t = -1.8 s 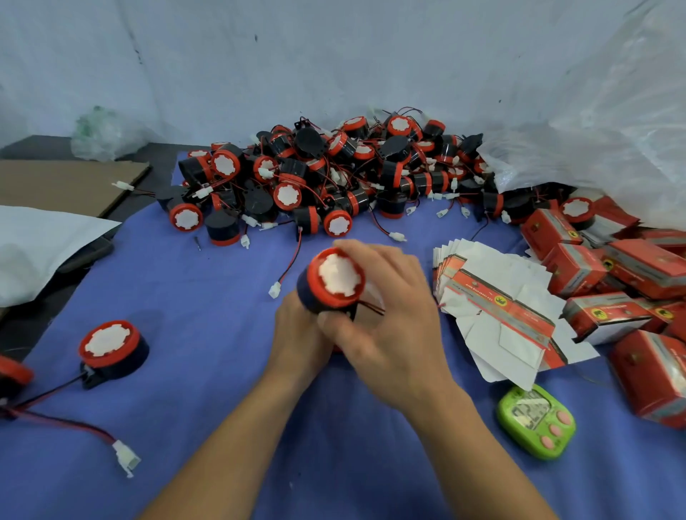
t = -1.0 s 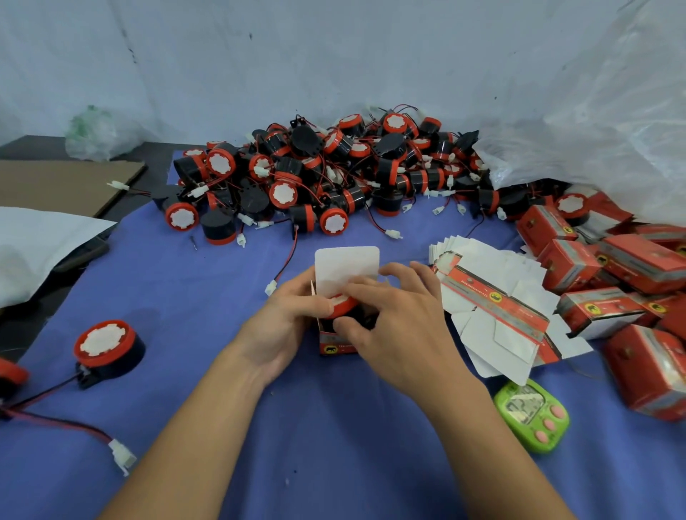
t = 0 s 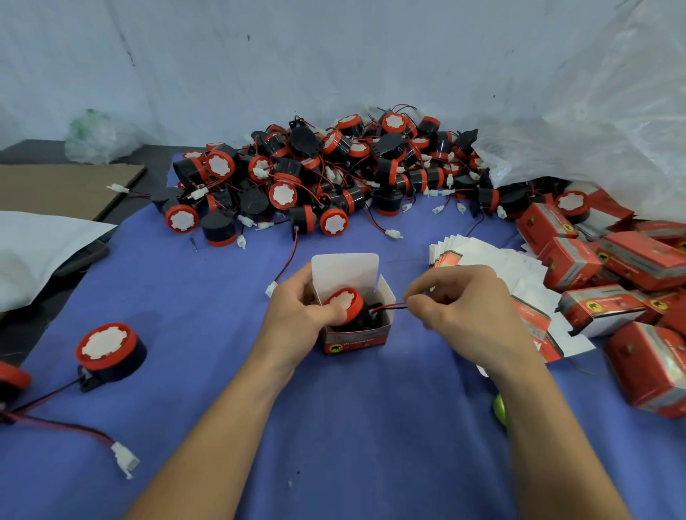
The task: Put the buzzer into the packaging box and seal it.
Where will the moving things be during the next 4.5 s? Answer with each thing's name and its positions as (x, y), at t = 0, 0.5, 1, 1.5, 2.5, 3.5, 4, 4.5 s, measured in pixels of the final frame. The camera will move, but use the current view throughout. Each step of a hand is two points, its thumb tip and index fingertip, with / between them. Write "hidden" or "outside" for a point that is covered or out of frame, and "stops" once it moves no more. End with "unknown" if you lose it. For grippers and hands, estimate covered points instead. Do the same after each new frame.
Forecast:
left hand: (349, 303)/(349, 273) (345, 322)/(349, 277) (351, 307)/(341, 260) (350, 313)/(361, 280) (358, 314)/(365, 282) (360, 321)/(365, 283) (360, 322)/(365, 287) (359, 325)/(365, 289)
right hand: (413, 302)/(404, 299) (390, 309)/(377, 308) (409, 313)/(409, 318) (356, 306)/(339, 303) (385, 311)/(362, 308) (387, 306)/(378, 310) (391, 303)/(373, 303) (382, 305)/(368, 305)

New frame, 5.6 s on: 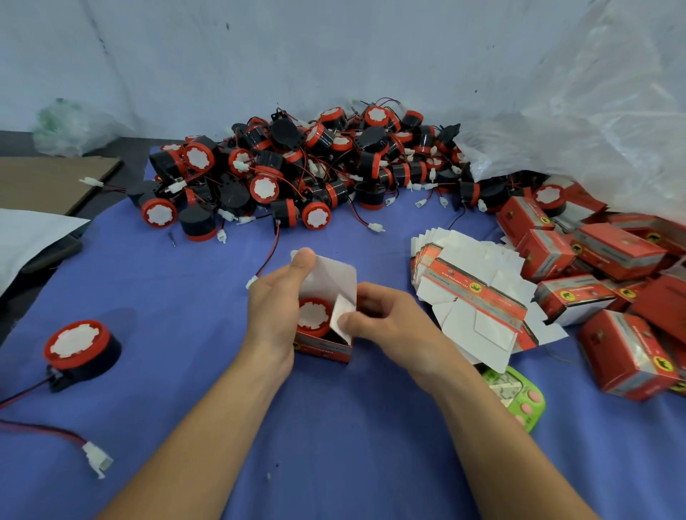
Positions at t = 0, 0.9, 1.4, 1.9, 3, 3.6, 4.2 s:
red packaging box: (324, 325) (342, 324) (344, 326) (350, 327) (355, 325) (355, 333) (482, 250)
left hand: (309, 250)/(323, 275) (327, 304)/(340, 293) (337, 342)/(349, 310) (339, 327)/(353, 306) (345, 350)/(352, 300) (339, 351)/(343, 314) (415, 267)/(436, 271)
right hand: (338, 315)/(329, 296) (356, 302)/(343, 290) (351, 363)/(338, 310) (356, 341)/(344, 305) (367, 320)/(348, 304) (362, 340)/(367, 280) (491, 259)/(468, 278)

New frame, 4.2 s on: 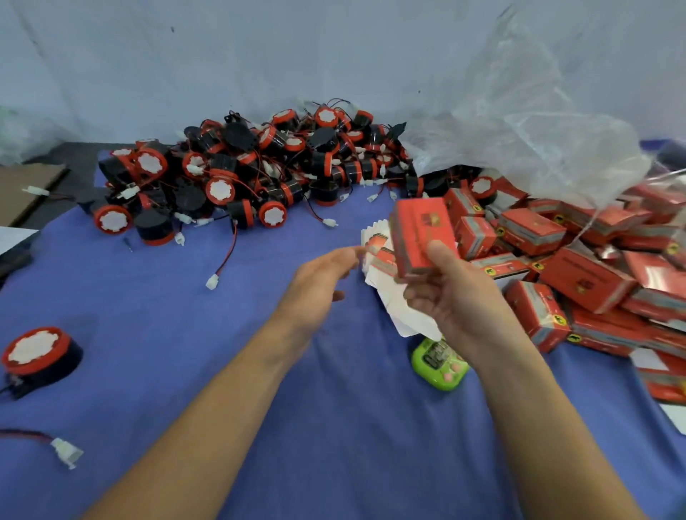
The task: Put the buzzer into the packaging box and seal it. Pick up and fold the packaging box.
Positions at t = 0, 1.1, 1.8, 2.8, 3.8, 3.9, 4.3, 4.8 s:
red packaging box: (422, 238) (555, 233) stops
red packaging box with white flaps: (392, 273) (384, 257) (300, 243) (267, 262) (257, 265) (255, 264) (262, 265) (266, 266)
flat red and white box blank: hidden hidden (396, 289) (403, 273) stops
left hand: (356, 255)/(374, 257) (348, 286)/(365, 263) (280, 261)/(277, 247) (246, 248)/(247, 241) (255, 259)/(268, 241) (259, 258)/(273, 238) (252, 264)/(225, 219) (259, 279)/(226, 219)
right hand: (417, 244)/(402, 261) (373, 274)/(410, 209) (372, 284)/(382, 250) (320, 265)/(307, 256) (264, 302)/(259, 265) (264, 299)/(255, 277) (305, 277)/(307, 305) (312, 272)/(315, 299)

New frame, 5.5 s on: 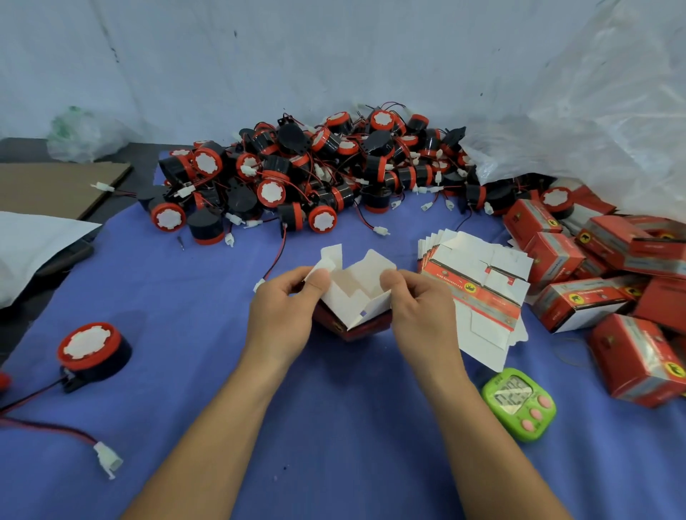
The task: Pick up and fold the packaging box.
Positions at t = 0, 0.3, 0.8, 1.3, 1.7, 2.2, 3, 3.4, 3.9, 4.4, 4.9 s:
red packaging box with white flaps: (352, 298) (348, 300) (328, 290) (350, 305) (347, 302) (339, 311) (336, 311) stops
left hand: (323, 268)/(335, 275) (331, 275)/(335, 265) (308, 278)/(314, 285) (333, 273)/(357, 268) (331, 277)/(350, 264) (321, 291)/(339, 279) (324, 316)/(341, 270) (322, 303)/(343, 267) (317, 307)/(346, 275) (312, 297)/(340, 274) (311, 295)/(337, 277)
right hand: (387, 273)/(382, 303) (377, 263)/(352, 296) (355, 277)/(336, 287) (367, 296)/(352, 277) (370, 280)/(357, 281) (355, 294)/(340, 285) (345, 313)/(334, 294) (344, 311)/(340, 289) (342, 306)/(336, 295) (349, 316)/(331, 282) (359, 319)/(331, 289)

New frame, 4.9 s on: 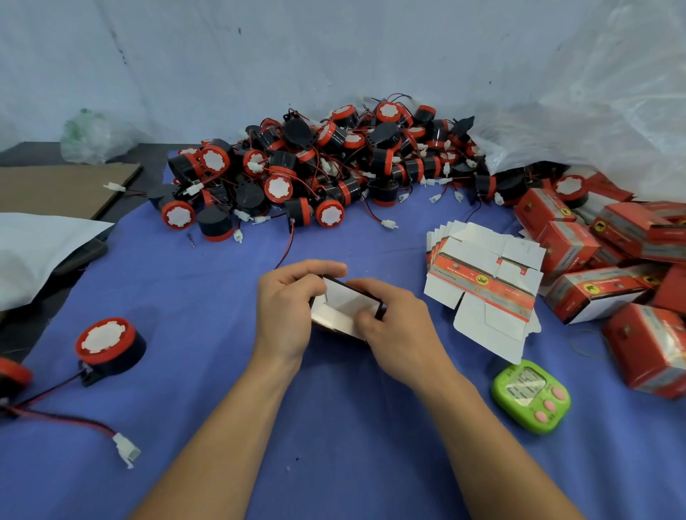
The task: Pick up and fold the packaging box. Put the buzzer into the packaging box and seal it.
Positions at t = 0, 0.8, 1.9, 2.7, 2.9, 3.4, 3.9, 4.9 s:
red packaging box with white flaps: (345, 309) (343, 285) (341, 295) (342, 293) (333, 309) (334, 306) (355, 313) (353, 309)
red and black buzzer: (109, 345) (109, 345) (109, 345) (303, 243) (332, 256) (362, 277) (347, 289) (350, 302)
left hand: (319, 288)/(345, 269) (307, 257)/(314, 234) (283, 272)/(281, 221) (320, 280)/(314, 219) (350, 270)/(331, 232) (308, 262)/(295, 250) (337, 296)/(356, 269) (332, 324)/(355, 277)
right hand: (368, 312)/(340, 282) (368, 317)/(343, 272) (361, 338)/(344, 326) (344, 323)/(327, 277) (330, 319)/(316, 303) (393, 262)/(385, 292) (381, 271)/(380, 290) (384, 302)/(367, 296)

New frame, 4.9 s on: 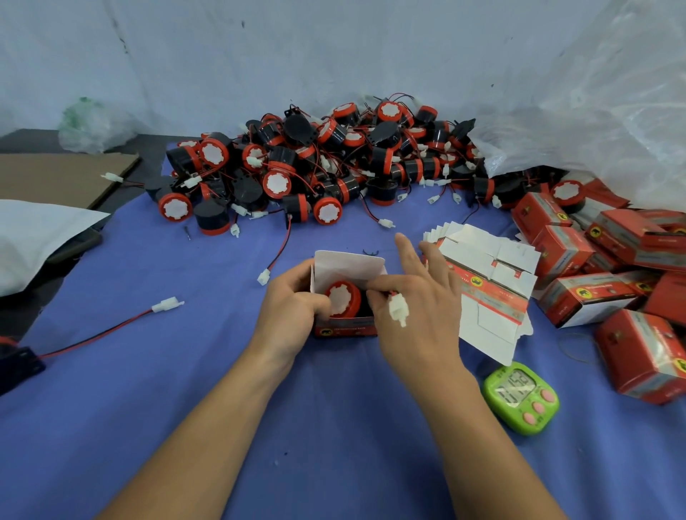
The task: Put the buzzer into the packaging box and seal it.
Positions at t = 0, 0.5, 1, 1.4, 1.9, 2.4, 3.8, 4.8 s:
red and black buzzer: (343, 299) (338, 300) (329, 299) (328, 298) (325, 298) (327, 296) (318, 293) (328, 295)
left hand: (325, 321)/(350, 275) (346, 302)/(348, 272) (343, 300)/(341, 273) (344, 302)/(345, 272) (342, 300)/(343, 276) (341, 295)/(341, 273) (351, 294)/(352, 274) (343, 298)/(348, 279)
right hand: (378, 300)/(361, 294) (362, 296)/(353, 284) (379, 267)/(372, 283) (362, 299)/(356, 299) (389, 290)/(379, 307) (384, 314)/(362, 302) (364, 279)/(356, 281) (381, 294)/(373, 302)

